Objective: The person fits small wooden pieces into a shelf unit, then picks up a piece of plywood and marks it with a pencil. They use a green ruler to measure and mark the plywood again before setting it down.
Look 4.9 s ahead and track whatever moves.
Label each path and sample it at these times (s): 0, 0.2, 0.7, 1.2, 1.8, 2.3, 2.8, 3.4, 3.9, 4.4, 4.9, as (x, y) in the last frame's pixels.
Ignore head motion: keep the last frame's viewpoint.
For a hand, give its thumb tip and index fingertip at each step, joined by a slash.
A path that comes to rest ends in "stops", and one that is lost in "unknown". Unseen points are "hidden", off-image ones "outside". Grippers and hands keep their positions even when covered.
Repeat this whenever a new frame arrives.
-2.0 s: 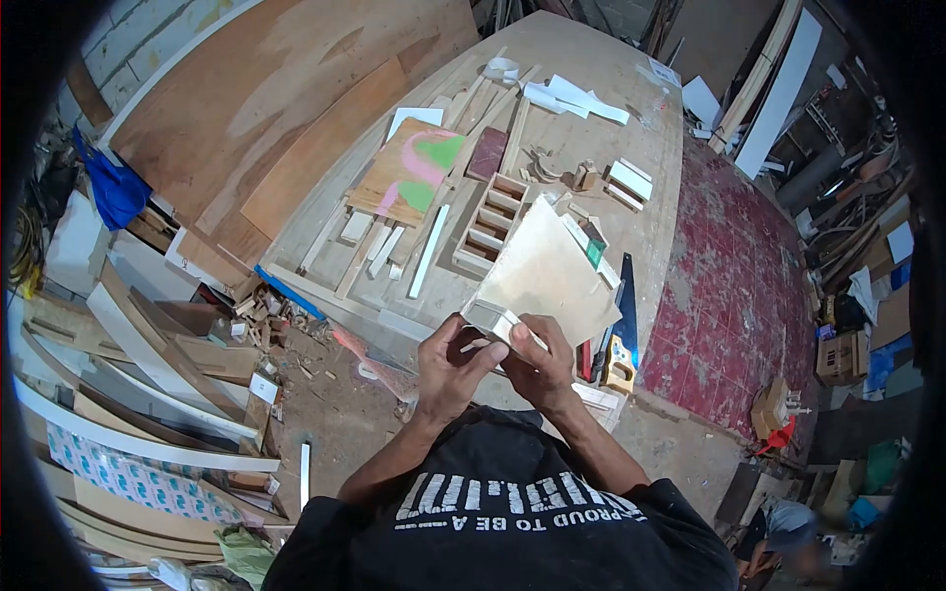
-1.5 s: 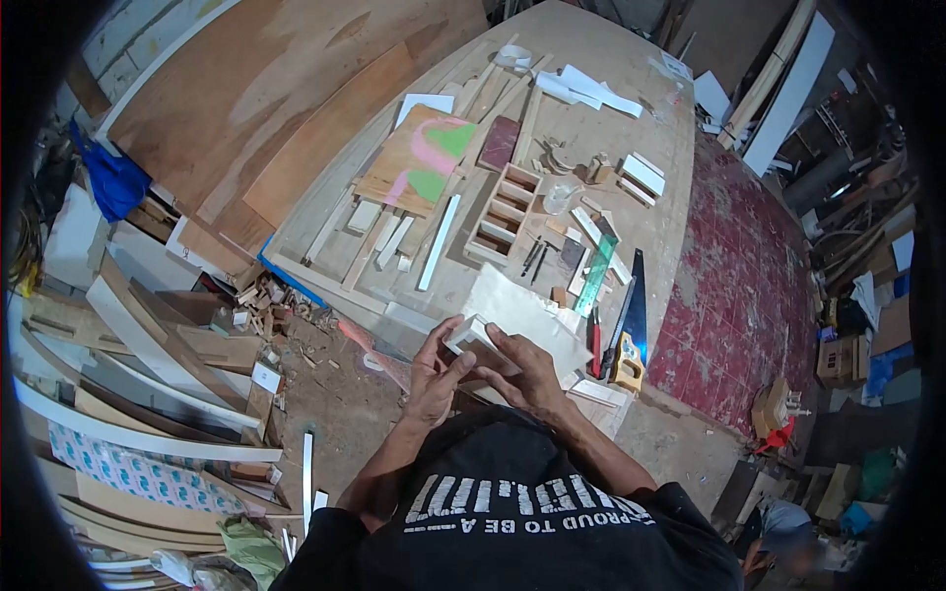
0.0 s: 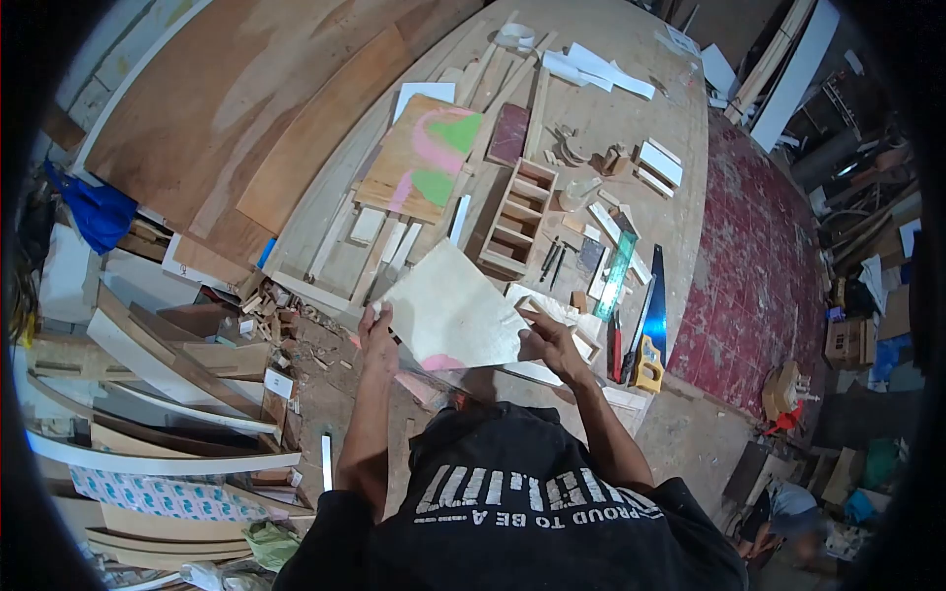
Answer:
plywood piece with pink and mauve paint: (451, 313) (465, 295) (518, 283) (550, 278) (558, 281) (543, 243) (536, 238) stops
left hand: (387, 307)/(376, 305) (398, 283)/(399, 279) (488, 239)/(485, 234) (508, 230)/(492, 214) (523, 275)/(523, 264) (485, 264)/(477, 245) (484, 262)/(482, 246) (484, 262)/(483, 245) (487, 255)/(483, 245) stops
right hand: (522, 336)/(517, 317) (536, 321)/(532, 313) (585, 312)/(579, 307) (599, 334)/(600, 319) (591, 297)/(599, 286) (575, 243)/(580, 229) (568, 236)/(568, 226) (567, 230)/(566, 221) (563, 231)/(564, 222) (567, 231)/(566, 220) (572, 232)/(571, 222)

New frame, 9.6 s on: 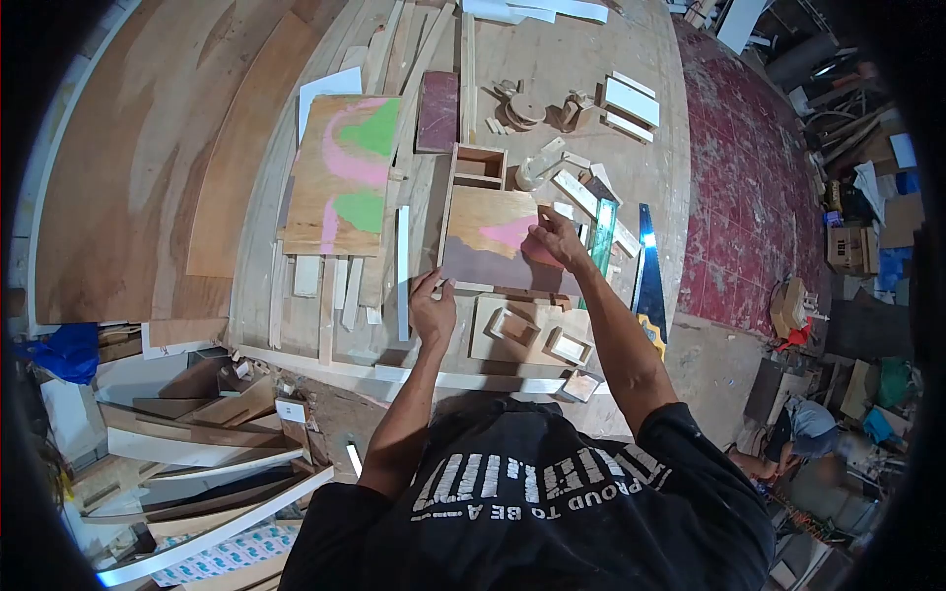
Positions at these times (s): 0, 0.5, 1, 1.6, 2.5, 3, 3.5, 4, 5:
left hand: (449, 282)/(441, 268) (451, 284)/(448, 274) (468, 298)/(461, 279) (463, 295)/(461, 277) (458, 295)/(459, 278) (459, 294)/(460, 276) (461, 293)/(458, 279) (457, 292)/(459, 279) (467, 294)/(466, 276)
right hand: (531, 228)/(531, 210) (531, 228)/(533, 210) (531, 229)/(533, 211) (531, 229)/(531, 211) (530, 228)/(530, 209) (529, 227)/(528, 208) (598, 280)/(602, 267) (537, 326)/(537, 309) (525, 297)/(536, 289)

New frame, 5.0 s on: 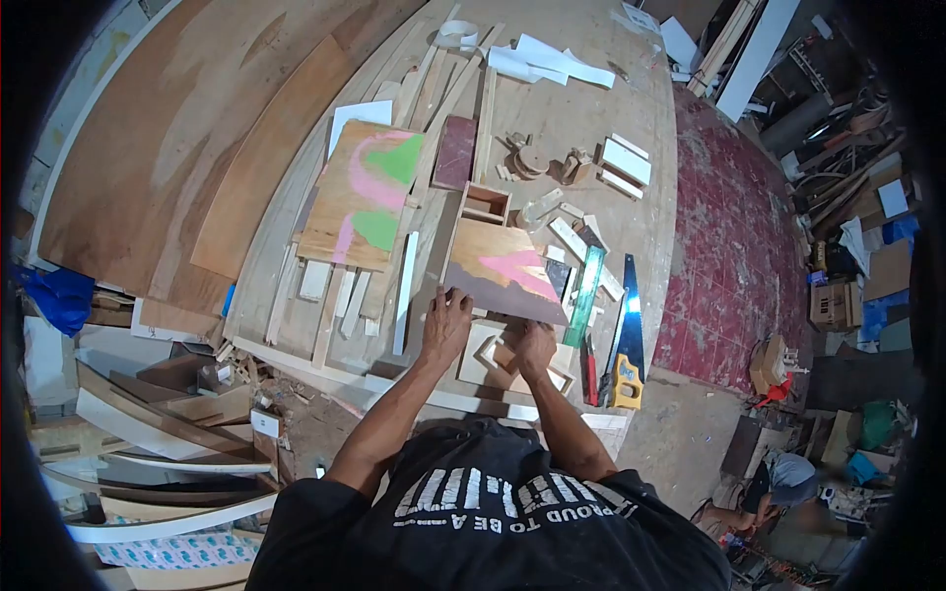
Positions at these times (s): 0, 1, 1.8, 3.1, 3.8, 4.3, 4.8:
right hand: (515, 326)/(526, 320) (573, 318)/(570, 317) (565, 319)/(563, 320) (565, 319)/(565, 315) (565, 315)/(565, 312) (564, 319)/(564, 316) (563, 322)/(564, 318)

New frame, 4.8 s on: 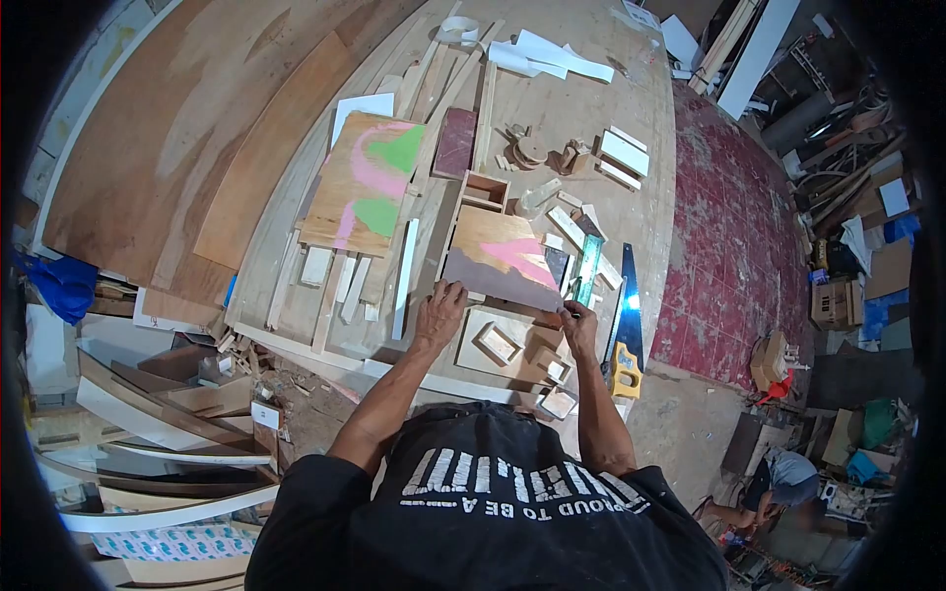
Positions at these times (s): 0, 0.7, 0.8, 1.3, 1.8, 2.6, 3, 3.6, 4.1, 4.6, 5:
black pencil: hidden hidden hidden hidden hidden hidden hidden (518, 237) (486, 241) (477, 252) (477, 253)
right hand: (561, 308)/(562, 305) (561, 307)/(562, 305) (561, 306)/(562, 305) (561, 307)/(561, 306) (561, 307)/(562, 305) (561, 308)/(563, 306) (562, 308)/(563, 306) (520, 258)/(523, 246) (465, 247)/(462, 251) (460, 253)/(458, 252) (461, 256)/(458, 254)

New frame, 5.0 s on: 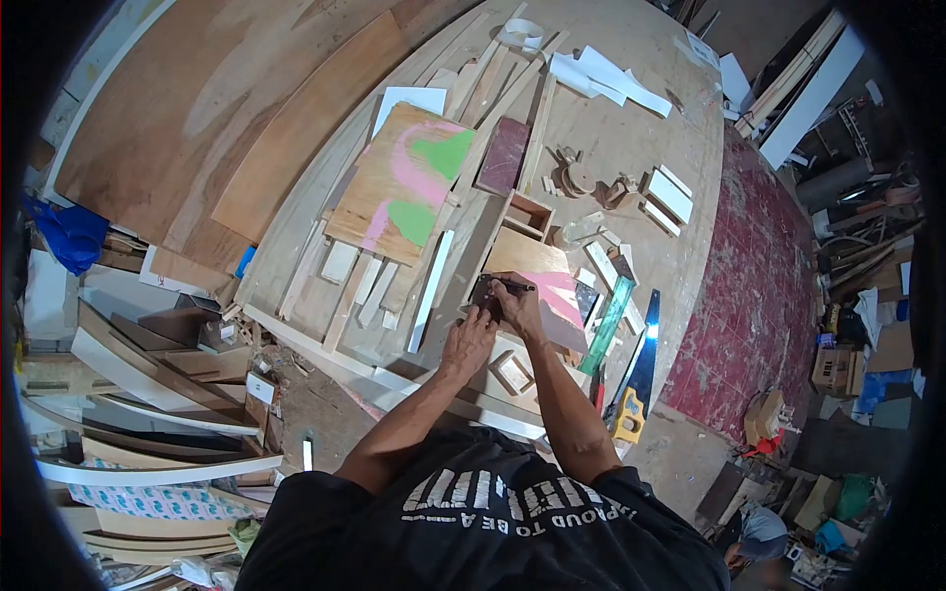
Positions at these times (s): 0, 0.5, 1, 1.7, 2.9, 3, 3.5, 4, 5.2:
plywood piece with pink and mauve paint: (532, 284) (533, 284) (533, 284) (532, 284) (524, 285) (526, 287) (532, 291) (458, 348) (510, 394)
black pencil: (511, 282) (511, 283) (509, 284) (507, 284) (581, 314) (586, 323) (569, 363) (550, 403) (602, 384)
green transparent ruler: (606, 325) (606, 325) (606, 325) (606, 325) (606, 325) (606, 325) (606, 325) (606, 325) (618, 342)
left hand: (488, 332)/(488, 323) (487, 333)/(488, 325) (487, 334)/(487, 323) (486, 335)/(486, 327) (485, 335)/(494, 312) (484, 335)/(493, 312) (465, 333)/(455, 304) (412, 345)/(398, 319) (462, 357)/(468, 338)
right hand: (495, 282)/(491, 279) (493, 282)/(489, 279) (494, 284)/(492, 280) (492, 284)/(490, 281) (576, 310)/(581, 303) (578, 318)/(589, 309) (573, 334)/(573, 327) (544, 421)/(541, 416) (607, 402)/(631, 380)

